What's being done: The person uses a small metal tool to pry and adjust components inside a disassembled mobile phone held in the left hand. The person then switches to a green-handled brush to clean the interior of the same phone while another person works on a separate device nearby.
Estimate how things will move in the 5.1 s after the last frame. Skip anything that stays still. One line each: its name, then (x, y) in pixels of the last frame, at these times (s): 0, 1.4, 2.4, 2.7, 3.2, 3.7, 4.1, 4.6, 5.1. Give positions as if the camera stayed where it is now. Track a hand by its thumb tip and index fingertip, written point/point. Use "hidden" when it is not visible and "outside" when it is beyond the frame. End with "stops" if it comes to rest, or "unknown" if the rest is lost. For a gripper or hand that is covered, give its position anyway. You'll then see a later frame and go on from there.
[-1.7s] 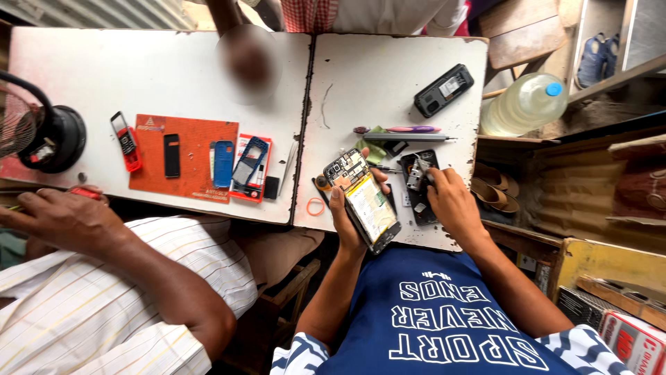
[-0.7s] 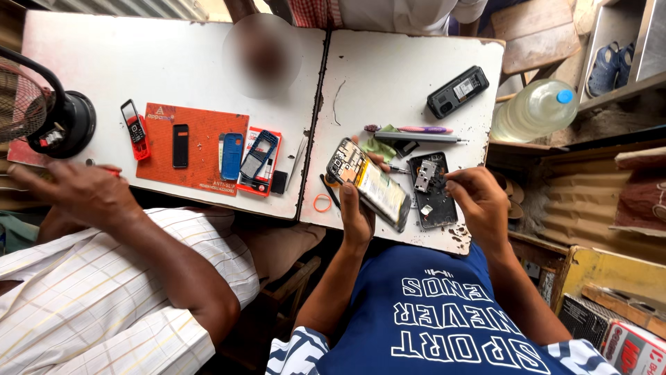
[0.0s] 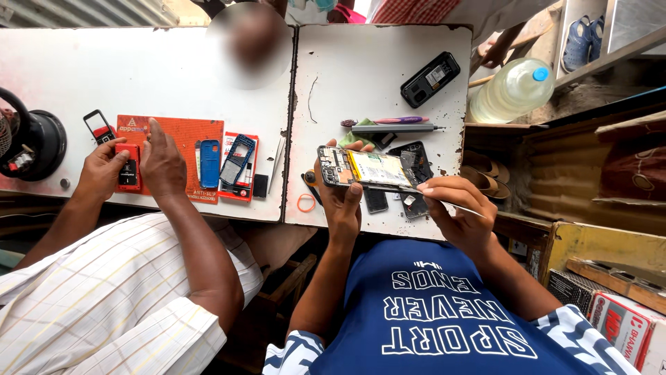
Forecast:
disassembled smartphone with exposed battery: (368, 170) (370, 171) (367, 175) (373, 172) (418, 166) (442, 181) (427, 179) (440, 175) (394, 194)
thin metal pry tool: (456, 206) (441, 212) (427, 157) stops
black feature phone: (430, 79) (430, 79) (430, 79) (436, 63) (503, 253) outside hidden hidden hidden
left hand: (358, 183)/(333, 142) (372, 185)/(340, 144) (365, 187)/(339, 147) (368, 186)/(347, 143) (420, 170)/(408, 123) (443, 182)/(436, 132) (428, 184)/(419, 137) (428, 182)/(435, 132) (387, 205)/(365, 163)
right hand: (424, 196)/(428, 188) (412, 198)/(418, 188) (451, 64)/(419, 36) (436, 87)/(437, 54) (475, 263)/(502, 249) outside (640, 371)/outside (487, 276)/(486, 268) (494, 93)/(498, 86)

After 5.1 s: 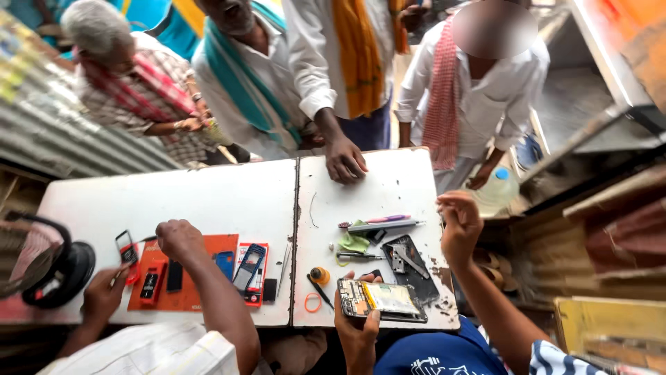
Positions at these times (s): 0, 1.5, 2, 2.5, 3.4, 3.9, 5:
disassembled smartphone with exposed battery: (381, 300) (367, 294) (333, 292) (346, 286) (353, 279) (354, 272) (342, 270)
thin metal pry tool: (410, 261) (410, 261) (410, 261) (399, 259) (401, 241) (412, 272) (396, 283)
left hand: (375, 312)/(351, 273) (361, 304)/(339, 265) (329, 307)/(302, 272) (343, 301)/(319, 266) (350, 290)/(327, 256) (352, 282)/(326, 250) (344, 281)/(316, 256)
right hand: (445, 202)/(445, 198) (460, 136)/(406, 112) (408, 259)/(408, 244) (410, 266)/(407, 253) (404, 257)/(404, 248) (398, 269)/(401, 261) (380, 281)/(377, 273)

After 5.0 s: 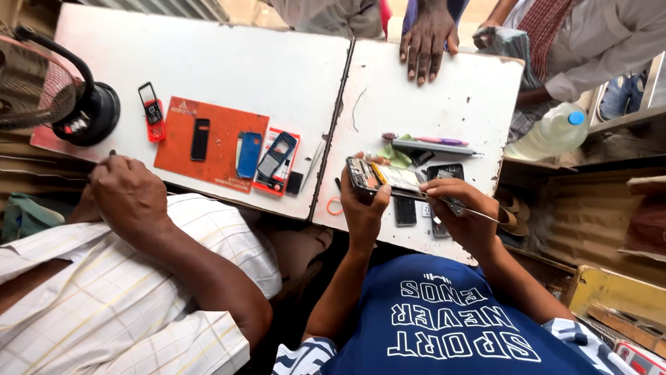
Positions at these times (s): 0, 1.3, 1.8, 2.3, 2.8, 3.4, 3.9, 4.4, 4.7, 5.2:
thin metal pry tool: (466, 209) (450, 210) (455, 207) (459, 206) (459, 205) (459, 202) (458, 199) (460, 207) (450, 203) (448, 214)
left hand: (388, 192)/(363, 158) (401, 197)/(367, 160) (405, 199)/(370, 158) stops
right hand: (430, 203)/(432, 194) (414, 202)/(414, 192) (423, 196)/(421, 185) (427, 193)/(426, 184) (428, 193)/(427, 185) (430, 192)/(428, 185) (430, 193)/(429, 186) (428, 197)/(427, 189) (413, 202)/(418, 195) (419, 205)/(421, 200)

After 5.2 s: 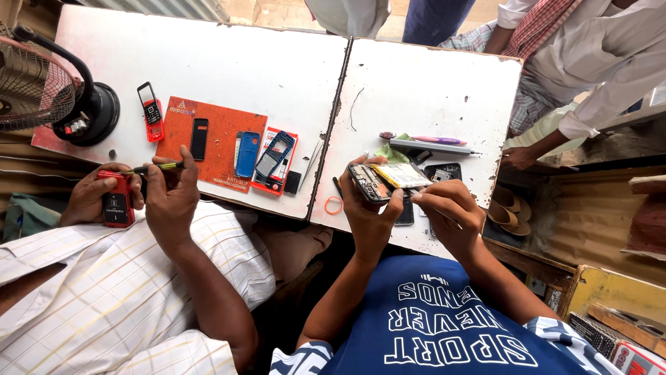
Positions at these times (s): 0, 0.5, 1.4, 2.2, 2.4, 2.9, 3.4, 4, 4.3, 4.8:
disassembled smartphone with exposed battery: (390, 182) (391, 177) (399, 181) (397, 185) (399, 185) (400, 185) (398, 183) (402, 182) stops
thin metal pry tool: (442, 208) (442, 194) (454, 198) (449, 195) (448, 195) (453, 188) (447, 194) (451, 185) (452, 181) (450, 179)
left hand: (400, 195)/(364, 159) (400, 189)/(366, 153) (407, 196)/(375, 151) (407, 201)/(373, 157) (407, 203)/(373, 156) (407, 201)/(374, 156) (412, 196)/(379, 154) (414, 195)/(384, 149) stops
right hand: (414, 200)/(415, 194) (415, 196)/(412, 184) (430, 190)/(437, 187) (431, 191)/(438, 188) (433, 190)/(440, 187) (437, 188)/(443, 184) (422, 188)/(430, 184) (431, 182)/(436, 178) stops

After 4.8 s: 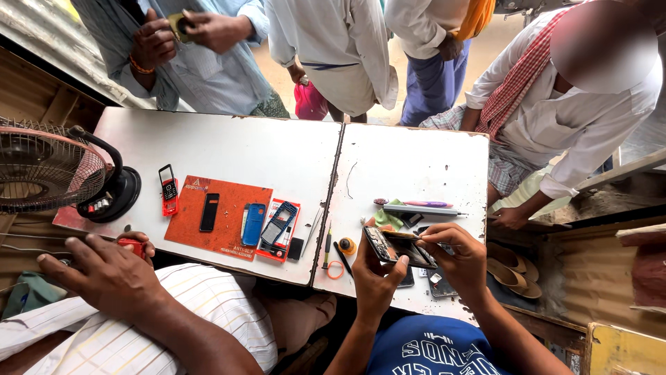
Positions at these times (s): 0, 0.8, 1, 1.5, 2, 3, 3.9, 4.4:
disassembled smartphone with exposed battery: (398, 247) (401, 250) (399, 250) (399, 257) (397, 259) (400, 271) (395, 282) (388, 307)
thin metal pry tool: (439, 244) (442, 242) (443, 240) (444, 249) (457, 256) (450, 297) hidden hidden
left hand: (405, 260)/(379, 220) (406, 263)/(378, 221) (406, 265)/(378, 223) (402, 269)/(376, 227) (397, 264)/(375, 229) (404, 290)/(380, 237) (389, 272)/(385, 251) (381, 290)/(390, 280)
right hand: (422, 245)/(425, 239) (425, 244)/(427, 238) (427, 244)/(429, 237) (425, 251)/(430, 243) (470, 243)/(462, 236) (428, 285)/(418, 266) (410, 281)/(413, 265) (401, 305)/(401, 281)

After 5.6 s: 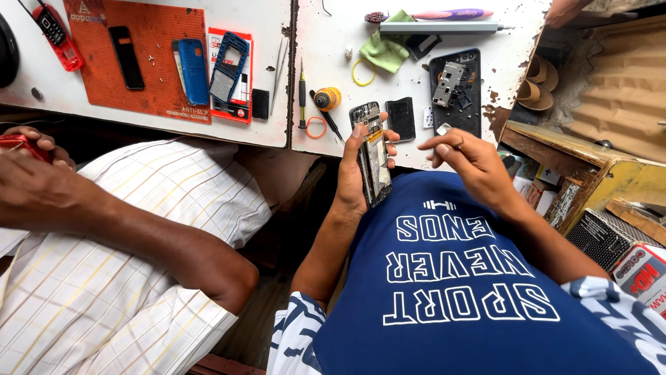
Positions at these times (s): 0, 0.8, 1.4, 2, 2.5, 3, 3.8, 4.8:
disassembled smartphone with exposed battery: (371, 154) (383, 159) (382, 161) (387, 166) (394, 173) (397, 174) (400, 175) (405, 179)
thin metal pry tool: (442, 154) (426, 178) (434, 180) (443, 168) (479, 137) (473, 133) (468, 136) (458, 123)
left hand: (354, 126)/(385, 114) (370, 136)/(398, 120) (365, 137)/(399, 122) (412, 182)/(407, 127) (414, 201)/(423, 133) (418, 201)/(427, 139) (421, 203)/(431, 152) (430, 206)/(434, 159)
right hand: (441, 148)/(423, 147) (403, 183)/(399, 164) (408, 186)/(405, 166) (419, 186)/(415, 173) (461, 147)/(449, 138) (449, 145)/(452, 135) (442, 147)/(443, 136) (439, 144)/(438, 135)

